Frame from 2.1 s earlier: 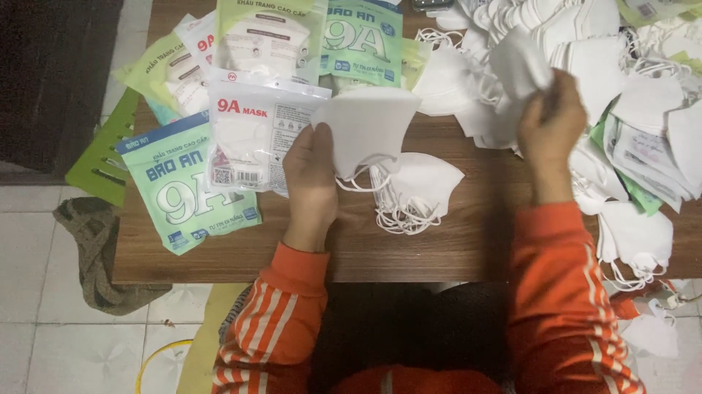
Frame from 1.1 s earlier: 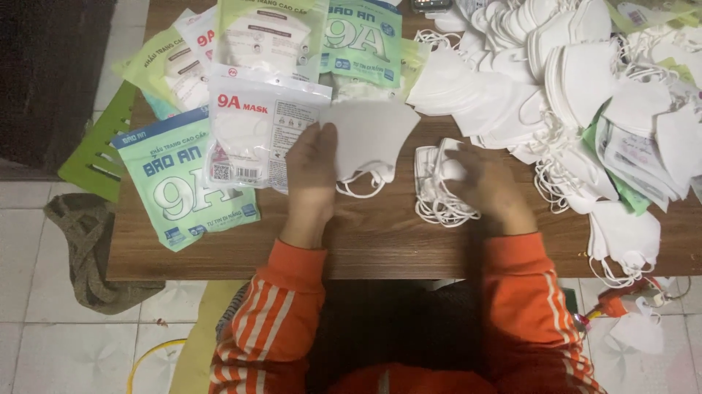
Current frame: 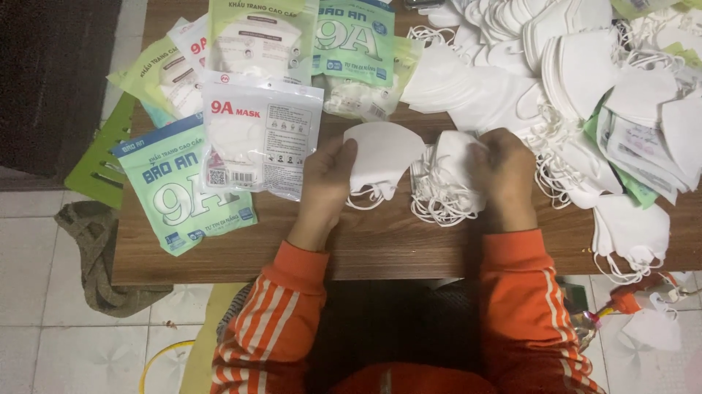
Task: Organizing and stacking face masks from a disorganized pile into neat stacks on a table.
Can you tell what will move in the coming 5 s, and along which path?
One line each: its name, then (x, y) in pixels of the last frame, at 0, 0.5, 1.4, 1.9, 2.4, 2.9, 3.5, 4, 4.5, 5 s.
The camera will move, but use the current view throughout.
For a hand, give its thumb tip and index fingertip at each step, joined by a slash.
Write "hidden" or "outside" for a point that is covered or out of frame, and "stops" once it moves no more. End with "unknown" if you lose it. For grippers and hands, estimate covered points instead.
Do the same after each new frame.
stack of white face masks: (382, 154) (385, 172) (394, 178) (404, 177) (392, 156) (386, 162) (392, 170) (389, 175) (383, 168) (394, 177)
bunch of white face masks: (452, 172) (472, 166) (472, 166) (472, 166) (454, 171) (450, 172) (470, 166) (456, 172) (469, 175) (469, 175)
white folded face mask: (457, 162) (415, 177) (401, 176) (408, 176) hidden hidden hidden hidden hidden hidden
white folded face mask: hidden hidden hidden hidden (458, 161) (453, 163) (408, 194) (400, 177) hidden hidden
white folded face mask: hidden hidden hidden hidden hidden hidden hidden (456, 161) (464, 156) (417, 188)
left hand: (355, 139)/(366, 136) (381, 155)/(385, 149) (382, 155)/(377, 145) (400, 177)/(413, 157) (378, 173)/(379, 142) (381, 159)/(379, 146) (401, 165)/(397, 165) (375, 152)/(373, 154) (375, 150)/(374, 153) (390, 160)/(393, 162)
right hand: (474, 149)/(481, 142) (429, 160)/(435, 153) (406, 169)/(412, 156) (416, 164)/(422, 155) (454, 168)/(479, 140) (473, 151)/(479, 145) (414, 167)/(418, 159) (452, 169)/(475, 141) (490, 133)/(494, 130) (429, 157)/(432, 152)

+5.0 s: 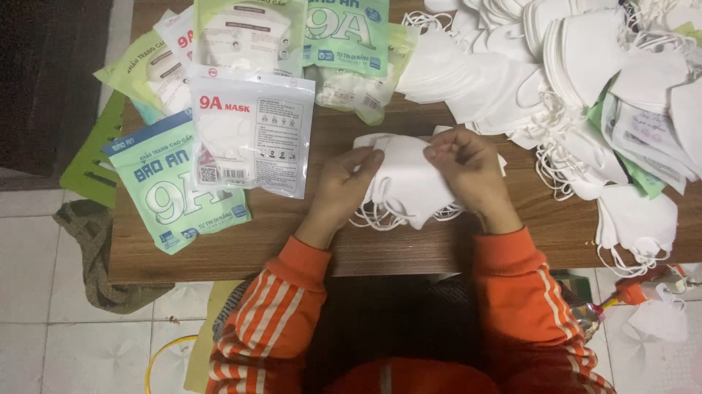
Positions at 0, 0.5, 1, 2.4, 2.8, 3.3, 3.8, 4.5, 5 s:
stack of white face masks: (389, 170) (395, 174) (389, 167) (381, 164) (390, 171) (393, 175) (377, 159) (379, 163) (390, 173)
bunch of white face masks: (461, 170) (461, 170) (455, 164) (455, 166) (455, 166) (455, 166) (445, 169) (454, 177) (454, 177)
white folded face mask: (414, 181) (411, 184) (397, 169) hidden hidden hidden hidden hidden hidden
white folded face mask: hidden hidden (457, 156) (462, 199) (411, 188) (406, 184) (385, 159) hidden hidden
white folded face mask: hidden hidden hidden hidden hidden hidden (448, 161) (425, 180) (404, 180)
left hand: (384, 153)/(389, 154) (392, 159)/(398, 161) (371, 145)/(378, 147) (358, 141)/(358, 138) (378, 149)/(386, 149) (393, 162)/(390, 158) (367, 142)/(359, 139) (384, 149)/(373, 145) (380, 149)/(388, 154)
right hand: (426, 149)/(429, 143) (417, 153)/(420, 148) (455, 158)/(477, 132) (465, 155)/(471, 146) (421, 155)/(425, 150) (421, 153)/(424, 149) (458, 165)/(470, 134) (442, 150)/(442, 142) (423, 149)/(425, 145)

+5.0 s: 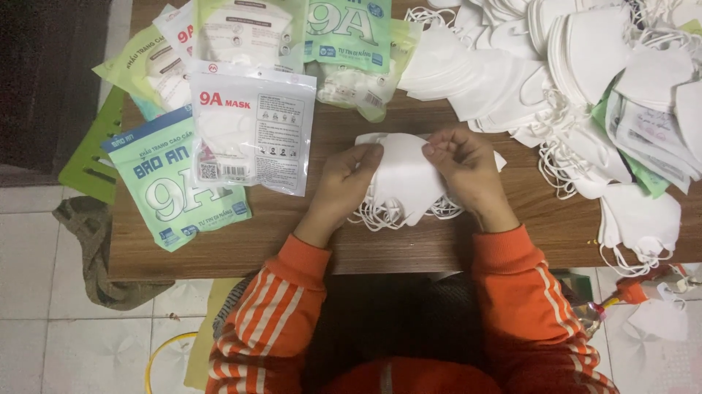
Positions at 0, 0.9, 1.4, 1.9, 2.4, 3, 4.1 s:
stack of white face masks: (392, 171) (382, 157) (382, 156) (377, 156) (390, 170) (387, 165) (378, 157)
bunch of white face masks: (458, 170) (447, 168) (445, 168) (453, 172) (453, 172) (453, 172) (442, 168)
white folded face mask: (406, 177) (388, 157) hidden hidden hidden hidden hidden
white folded face mask: hidden hidden (448, 160) (448, 162) (404, 176) (396, 168) (385, 158)
left hand: (381, 146)/(389, 151) (367, 139)/(366, 135) (370, 139)/(365, 135) (365, 137)/(361, 134) (384, 151)/(386, 148) (385, 148)/(375, 144) (374, 142)/(369, 136)
right hand: (425, 146)/(427, 142) (457, 160)/(470, 131) (455, 165)/(469, 145) (455, 154)/(466, 133) (403, 170)/(410, 154) (408, 168)/(418, 151) (465, 153)/(464, 141)

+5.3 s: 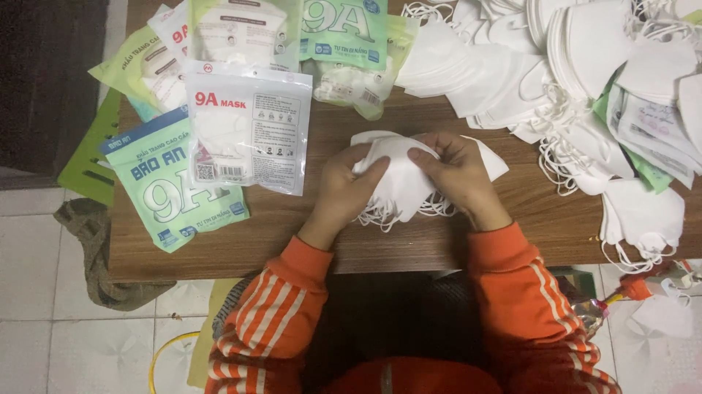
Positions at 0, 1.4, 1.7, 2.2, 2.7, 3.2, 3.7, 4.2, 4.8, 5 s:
stack of white face masks: (394, 172) (387, 160) (388, 160) (389, 160) (391, 164) (381, 160) (393, 173) (390, 170) (404, 167) (398, 166)
bunch of white face masks: (466, 164) (445, 167) (445, 167) (444, 167) (448, 167) (443, 185) (443, 185) (450, 169) (489, 160) (489, 186)
white folded face mask: (403, 176) (393, 160) hidden hidden hidden hidden hidden hidden hidden hidden
white folded face mask: hidden hidden hidden hidden (451, 161) (444, 162) (408, 177) (400, 173) hidden hidden
left hand: (391, 154)/(382, 148) (376, 145)/(363, 136) (376, 145)/(361, 136) (376, 146)/(363, 137) (370, 151)/(372, 117) (370, 149)/(372, 139) (381, 149)/(379, 149) (371, 145)/(369, 145) (383, 146)/(375, 144) (375, 135)/(377, 135)
right hand: (406, 150)/(411, 146) (460, 159)/(459, 134) (461, 160)/(469, 137) (463, 161)/(470, 138) (466, 157)/(468, 137) (462, 140)/(467, 131) (427, 146)/(429, 139) (457, 166)/(469, 140) (525, 132)/(533, 126) (514, 124)/(523, 123)

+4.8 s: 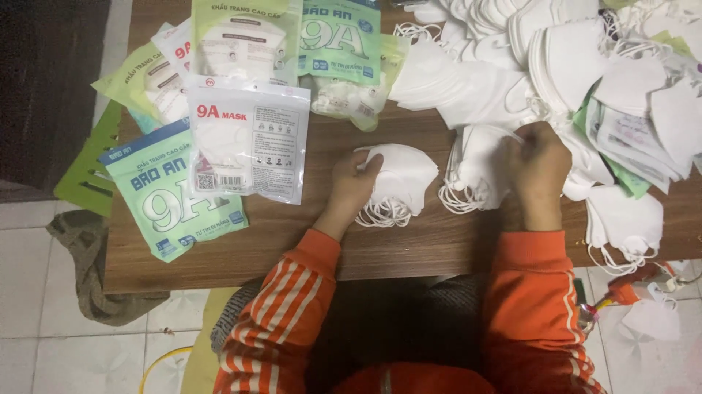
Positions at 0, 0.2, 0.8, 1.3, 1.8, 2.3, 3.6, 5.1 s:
stack of white face masks: (399, 175) (395, 172) (389, 184) (384, 184) (366, 170) (378, 186) (380, 173) (380, 173)
bunch of white face masks: (479, 166) (481, 188) (481, 188) (481, 188) (481, 188) (481, 188) (471, 167) (471, 170)
white folded face mask: (483, 160) (474, 154) (407, 185) (391, 186) (418, 197) (380, 187) hidden hidden
left hand: (380, 154)/(371, 154) (373, 143)/(374, 144) (368, 155)/(382, 159) (366, 160)/(379, 156) (350, 146)/(362, 156) (369, 160)/(369, 153) (334, 151)/(342, 133) (339, 147)/(348, 133)
right hand: (512, 141)/(520, 136) (502, 133)/(510, 132) (421, 154)/(427, 150) (395, 168)/(403, 150) (424, 180)/(436, 167) (377, 169)/(391, 140) (475, 163)/(491, 139) (487, 166)/(497, 144)

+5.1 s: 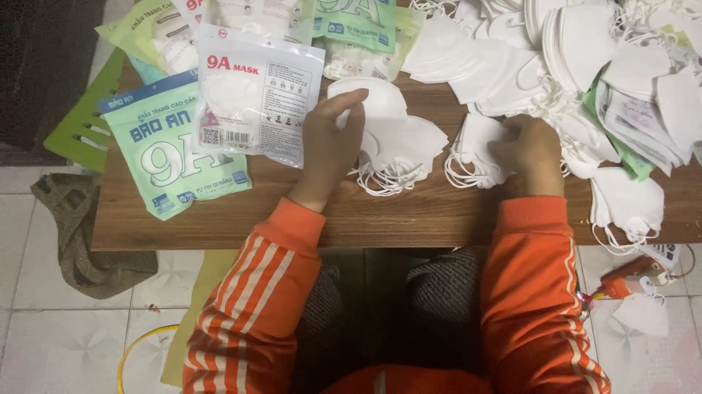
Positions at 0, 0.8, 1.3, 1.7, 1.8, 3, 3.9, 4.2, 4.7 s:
bunch of white face masks: (482, 147) (483, 146) (488, 150) (488, 150) (478, 147) (496, 153) (479, 147) (475, 158) (475, 158)
white folded face mask: hidden (485, 142) (412, 139) (399, 134) hidden hidden hidden hidden hidden
white folded face mask: hidden hidden hidden hidden (481, 144) (412, 139) (398, 134) hidden hidden
white folded face mask: hidden hidden hidden hidden hidden hidden (482, 144) (484, 138) (424, 144)
left hand: (357, 104)/(368, 89) (360, 100)/(367, 90) (402, 114)/(394, 109) (373, 109)/(376, 117) (373, 109)/(377, 120) (375, 105)/(380, 135) (368, 104)/(370, 136) (366, 103)/(368, 134) (384, 110)/(379, 140)
right hand: (496, 146)/(507, 125) (499, 141)/(504, 129) (412, 135)/(417, 115) (479, 132)/(486, 118) (492, 144)/(504, 126) (421, 130)/(433, 114) (495, 146)/(506, 127) (503, 127)/(513, 117) (433, 125)/(439, 119)

